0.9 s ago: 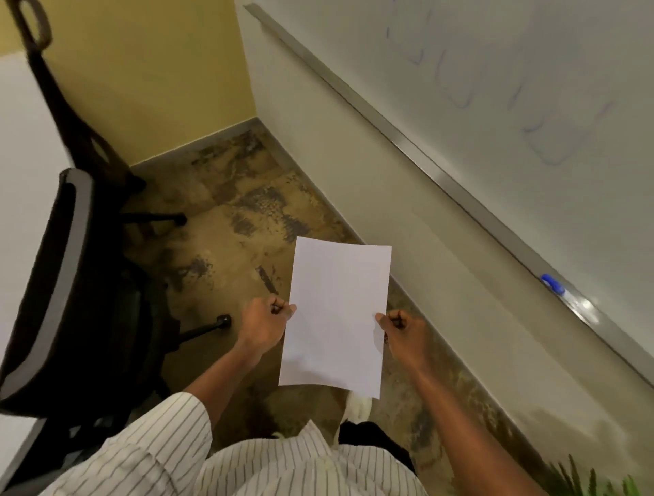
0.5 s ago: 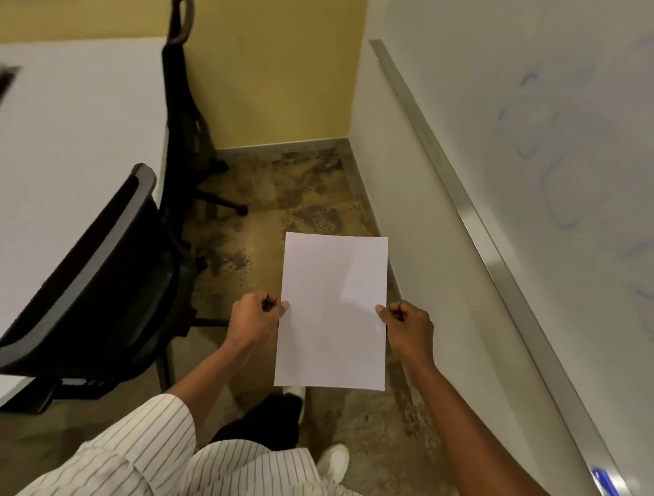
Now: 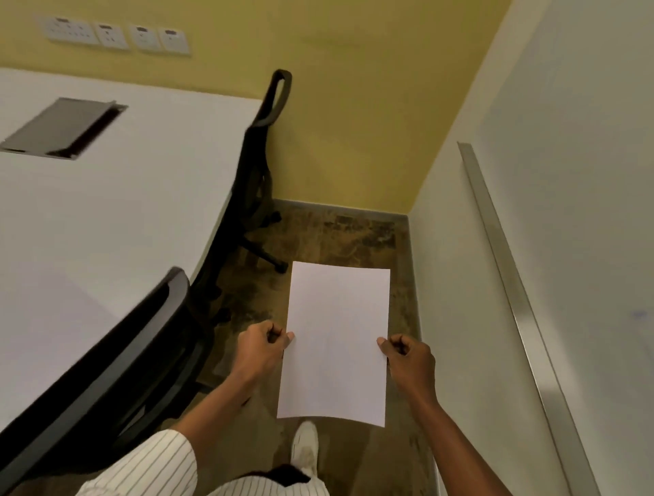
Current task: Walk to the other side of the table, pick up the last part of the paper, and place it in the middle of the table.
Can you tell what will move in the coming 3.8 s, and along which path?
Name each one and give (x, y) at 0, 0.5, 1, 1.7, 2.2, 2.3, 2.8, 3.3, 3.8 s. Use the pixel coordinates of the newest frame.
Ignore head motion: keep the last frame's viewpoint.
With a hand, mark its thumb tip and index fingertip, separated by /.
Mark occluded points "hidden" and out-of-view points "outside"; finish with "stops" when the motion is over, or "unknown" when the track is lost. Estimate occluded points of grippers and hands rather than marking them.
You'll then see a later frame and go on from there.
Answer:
white sheet of paper: (336, 343) (291, 234) (237, 182) (151, 144) (162, 124) (169, 125) (187, 133) (191, 139) (191, 139)
left hand: (291, 332)/(286, 342) (256, 240)/(257, 247) (208, 197)/(213, 205) (131, 160)/(135, 164) (143, 137)/(146, 142) (151, 137)/(154, 141) (175, 144)/(179, 146) (180, 151)/(179, 159) (180, 150)/(180, 159)
right hand: (381, 340)/(382, 350) (318, 214)/(320, 220) (254, 161)/(257, 164) (168, 128)/(174, 130) (171, 109)/(175, 108) (176, 110)/(180, 109) (191, 122)/(193, 120) (199, 129)/(197, 123) (199, 127)/(197, 122)

